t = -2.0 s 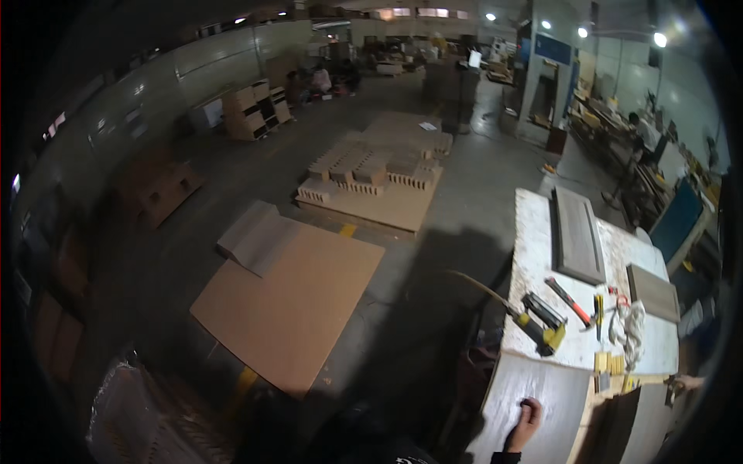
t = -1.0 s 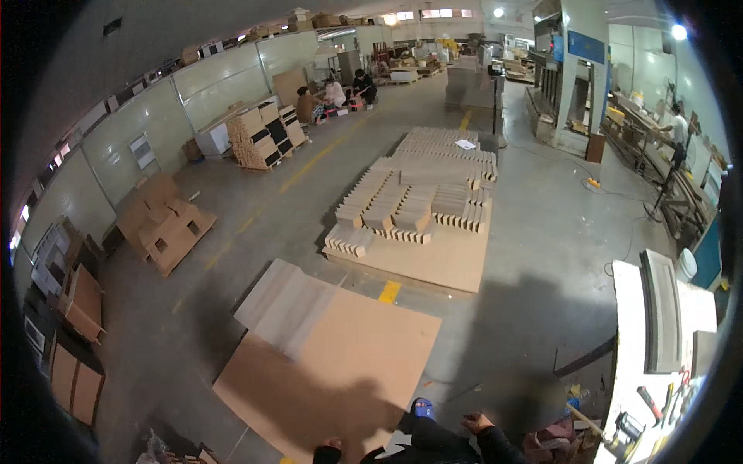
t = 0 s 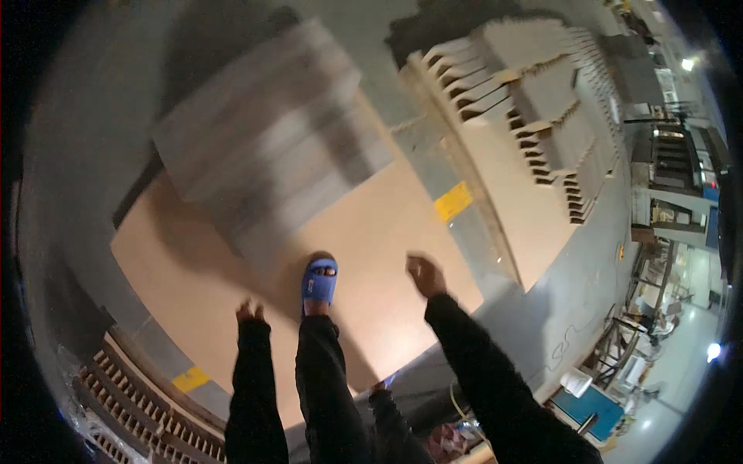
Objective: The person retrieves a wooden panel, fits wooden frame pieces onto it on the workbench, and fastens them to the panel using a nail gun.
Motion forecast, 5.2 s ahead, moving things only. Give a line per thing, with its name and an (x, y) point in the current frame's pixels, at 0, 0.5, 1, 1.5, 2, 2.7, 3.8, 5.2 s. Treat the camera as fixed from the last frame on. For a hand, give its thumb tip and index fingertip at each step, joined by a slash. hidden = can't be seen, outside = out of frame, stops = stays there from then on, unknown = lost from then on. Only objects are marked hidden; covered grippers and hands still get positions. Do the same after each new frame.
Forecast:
stack of grey wooden panels: (313, 200) (307, 184) (315, 209) (337, 251) (345, 220) outside outside outside
left hand: (260, 309)/(249, 299) (246, 245)/(234, 258) (232, 273)/(234, 284) (225, 298)/(227, 289) (199, 259)/(219, 251) (269, 354)/(264, 322) outside outside
right hand: (406, 265)/(413, 248) (403, 149)/(408, 145) (427, 183)/(434, 189) (442, 232)/(433, 230) (449, 215)/(433, 206) outside outside outside

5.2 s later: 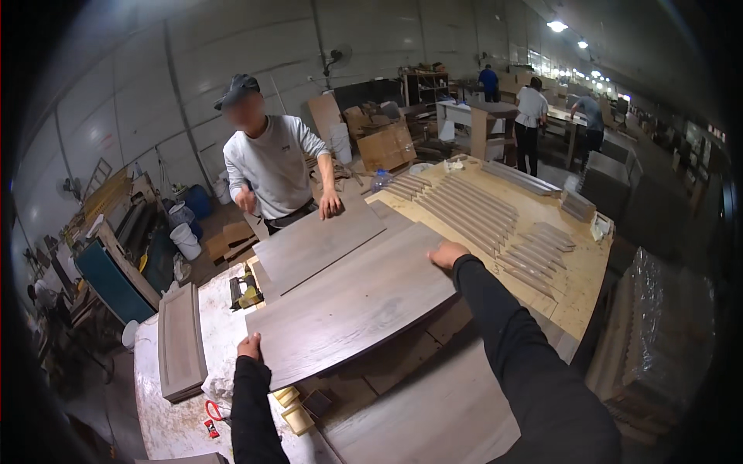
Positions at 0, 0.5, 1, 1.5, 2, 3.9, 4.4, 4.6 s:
stack of grey wooden panels: (354, 304) (366, 300) (376, 281) (371, 288) (359, 287) (372, 281) stops
grey wooden panel with two holes: hidden hidden hidden hidden hidden (381, 289) (392, 273) (407, 291)
left hand: (257, 331)/(260, 335) (253, 364)/(259, 355) (270, 335)/(273, 333) (263, 354)/(267, 352) (273, 373)/(276, 374) outside (403, 453)/(396, 450) (322, 428)/(324, 418)
right hand: (428, 251)/(442, 251) (447, 271)/(460, 263) (455, 252)/(471, 243) (455, 249)/(458, 253) (450, 251)/(449, 249) (416, 381)/(406, 370) (405, 300)/(400, 290) (424, 317)/(419, 309)

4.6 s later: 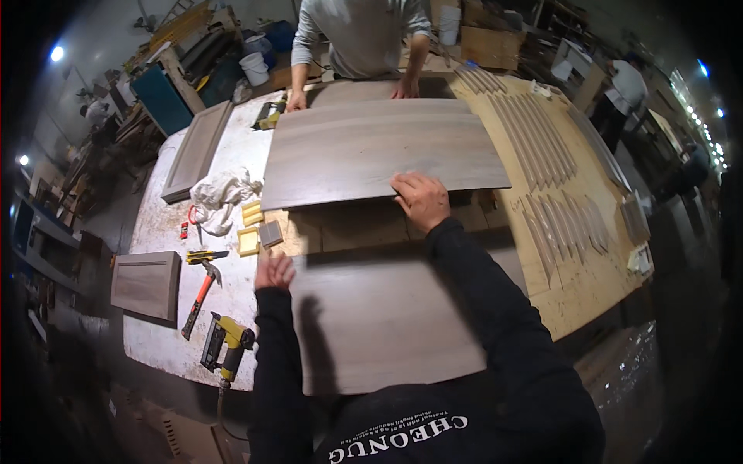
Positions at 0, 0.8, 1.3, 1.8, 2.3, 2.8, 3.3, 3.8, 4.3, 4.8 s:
grey wooden panel with two holes: (383, 153) (383, 319) (358, 289) (377, 298) (414, 296) (412, 301) (419, 307) stops
short mitred frame strip: (537, 241) (537, 241) (537, 241) (537, 241) (537, 241) (537, 241) (543, 256) (523, 287) (504, 287) (496, 288)
left hand: (262, 259)/(274, 252) (257, 343)/(258, 325) (220, 315)/(215, 280) (267, 332)/(262, 303) (308, 334)/(291, 316) (332, 339)/(312, 314) (420, 355)/(405, 318) (481, 316)/(497, 284) (494, 294)/(485, 288) (490, 295)/(467, 286)
right hand: (402, 196)/(400, 184) (403, 369)/(412, 369) (411, 319)/(428, 292) (508, 359)/(536, 353) (497, 323)/(515, 312) (532, 284)/(552, 273) (534, 286)/(547, 275) (522, 318)/(505, 317) (506, 318)/(500, 307) (505, 319)/(508, 305)

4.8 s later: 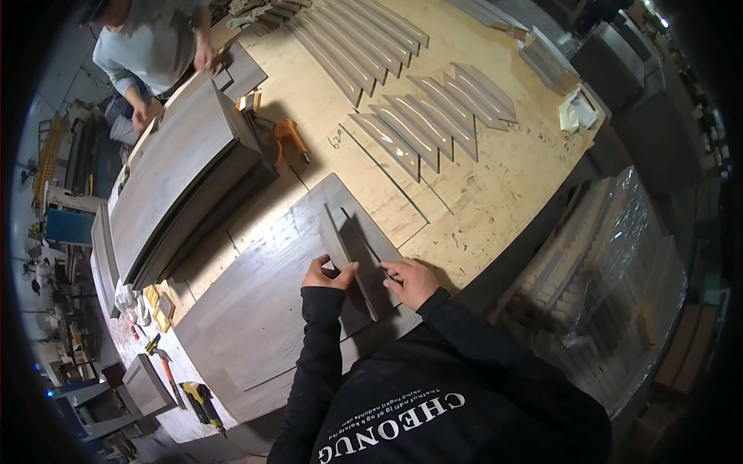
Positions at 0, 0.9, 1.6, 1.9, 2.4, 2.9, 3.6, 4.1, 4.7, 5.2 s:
short mitred frame strip: (347, 260) (364, 254) stops
short mitred frame strip: (387, 145) (387, 145) (387, 145) (387, 145) (387, 145) (378, 192) (280, 345) (250, 384) (218, 388) hidden
left hand: (353, 264)/(330, 261) (370, 266)/(327, 248) (373, 286)/(336, 259) (373, 290)/(337, 264) (358, 284)/(327, 267) (354, 285)/(330, 268) (314, 347)/(292, 321) (256, 375)/(262, 365) (228, 385)/(225, 379) (383, 255)/(377, 242)
right hand: (389, 280)/(387, 261) (383, 276)/(380, 261) (387, 275)/(386, 267) (396, 290)/(397, 277) (398, 180)/(422, 150) (403, 220)/(405, 202) (341, 357)/(334, 322) (289, 398)/(268, 370) (319, 326)/(311, 301) (424, 159)/(428, 145)

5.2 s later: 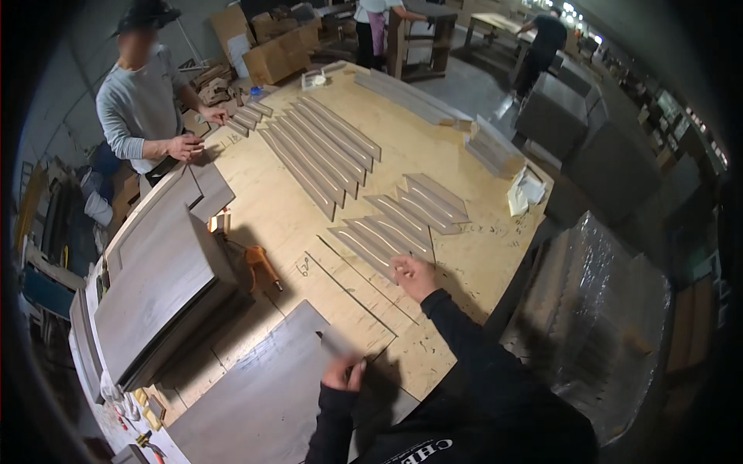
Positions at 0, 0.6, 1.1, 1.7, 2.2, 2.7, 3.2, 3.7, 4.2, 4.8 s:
long mitred frame strip: (298, 171) (298, 171) (274, 172) (311, 274) (305, 379) (290, 425) (248, 458) (170, 455) (230, 400) (196, 395)
long mitred frame strip: (309, 162) (309, 162) (301, 159) (311, 224) (338, 268) stops
left hand: (362, 365)/(354, 353) (321, 234)/(297, 218) (293, 234)/(262, 223) (337, 346)/(342, 332) (375, 457)/(351, 435) outside/(352, 461) outside/(251, 447) outside/(233, 450) (219, 463)/(200, 439) outside/(203, 453)
right hand: (388, 274)/(390, 259) (340, 219)/(349, 201) (318, 212)/(326, 183) (318, 255)/(328, 215) (354, 340)/(352, 307) outside/(297, 439) outside/(270, 459) outside (251, 436)/(245, 406) (277, 435)/(276, 410)

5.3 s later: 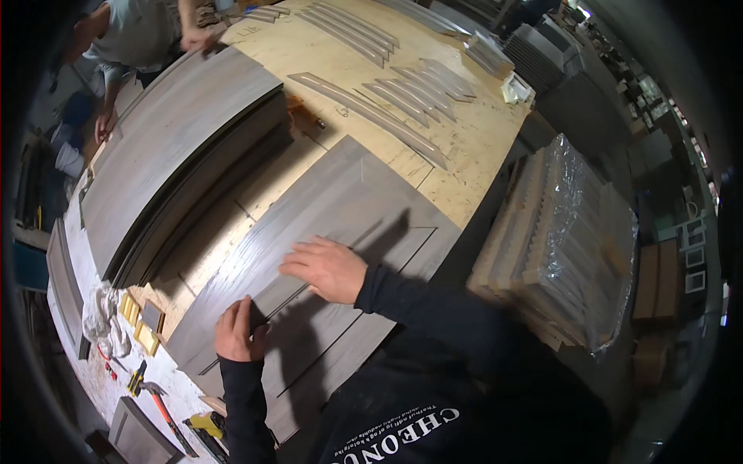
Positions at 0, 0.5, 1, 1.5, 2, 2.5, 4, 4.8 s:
long mitred frame strip: (290, 276) (301, 235) (306, 231) (311, 223) (312, 214) (279, 242) stops
long mitred frame strip: (371, 113) (371, 113) (371, 113) (371, 113) (371, 113) (365, 110) (387, 307) (381, 309)
left hand: (264, 330)/(247, 297) (263, 291)/(250, 264) (270, 286)/(258, 261) (283, 272)/(275, 241) (282, 268)/(279, 235) (296, 326)/(256, 308) (343, 352)/(325, 331) (347, 326)/(333, 302)
right hand: (311, 285)/(287, 261) (374, 194)/(384, 172) (377, 198)/(386, 177) (377, 201)/(384, 178) (377, 199)/(387, 179) (399, 154)/(412, 136) (424, 213)/(419, 204) (420, 226)/(420, 225)

